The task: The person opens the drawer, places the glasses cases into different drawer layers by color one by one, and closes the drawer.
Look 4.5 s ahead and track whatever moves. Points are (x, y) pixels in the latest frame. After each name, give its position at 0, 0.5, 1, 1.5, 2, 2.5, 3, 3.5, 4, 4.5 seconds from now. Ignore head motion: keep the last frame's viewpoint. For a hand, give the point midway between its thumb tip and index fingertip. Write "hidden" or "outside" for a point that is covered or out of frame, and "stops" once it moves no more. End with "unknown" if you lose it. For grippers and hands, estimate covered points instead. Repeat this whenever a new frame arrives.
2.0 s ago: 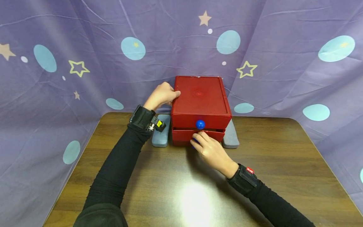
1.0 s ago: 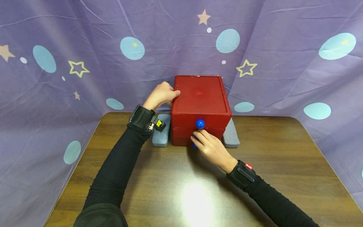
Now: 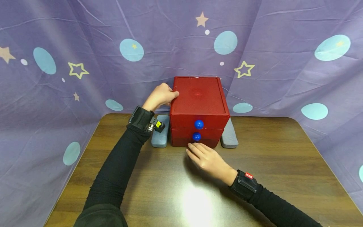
red drawer with blue knob: (196, 143) (196, 143) (194, 143) (195, 143) (195, 143) (195, 146) (196, 152) (196, 157) (197, 161) (198, 163)
right hand: (194, 152) (195, 151) (195, 150) (195, 148) (195, 150) (196, 157) (196, 167) (196, 178) (198, 188) (198, 196)

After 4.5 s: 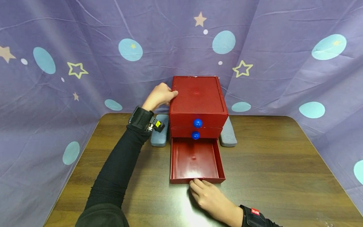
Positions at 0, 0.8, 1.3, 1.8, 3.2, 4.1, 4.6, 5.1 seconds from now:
right hand: (196, 194) (195, 201) (196, 203) (226, 151) (233, 125) (230, 131) (229, 132) (231, 135)

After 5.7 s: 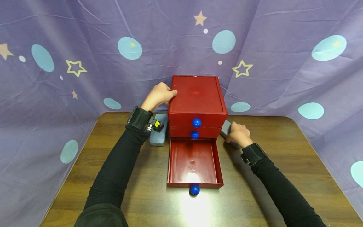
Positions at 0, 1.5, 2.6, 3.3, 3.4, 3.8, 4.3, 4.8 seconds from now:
gray glasses case: (229, 132) (230, 133) (234, 132) (241, 123) (242, 121) (248, 118) (247, 117) (229, 123)
right hand: (234, 136) (235, 137) (239, 137) (245, 127) (246, 126) (252, 120) (250, 121) (233, 128)

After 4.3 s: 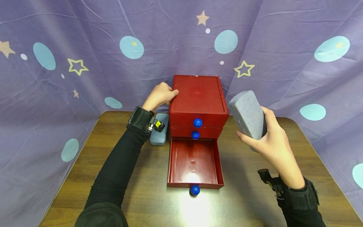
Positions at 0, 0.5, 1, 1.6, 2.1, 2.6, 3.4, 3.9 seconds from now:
gray glasses case: (249, 118) (230, 123) (213, 132) (200, 142) (196, 149) (195, 152) stops
right hand: (252, 121) (235, 128) (219, 135) (207, 145) (202, 151) (200, 154) stops

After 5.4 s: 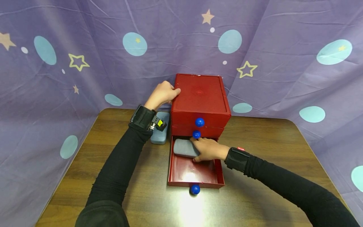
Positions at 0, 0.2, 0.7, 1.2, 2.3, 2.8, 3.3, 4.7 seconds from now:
right hand: (195, 151) (195, 151) (195, 150) (196, 150) (196, 150) (197, 150) (202, 150) (229, 95)

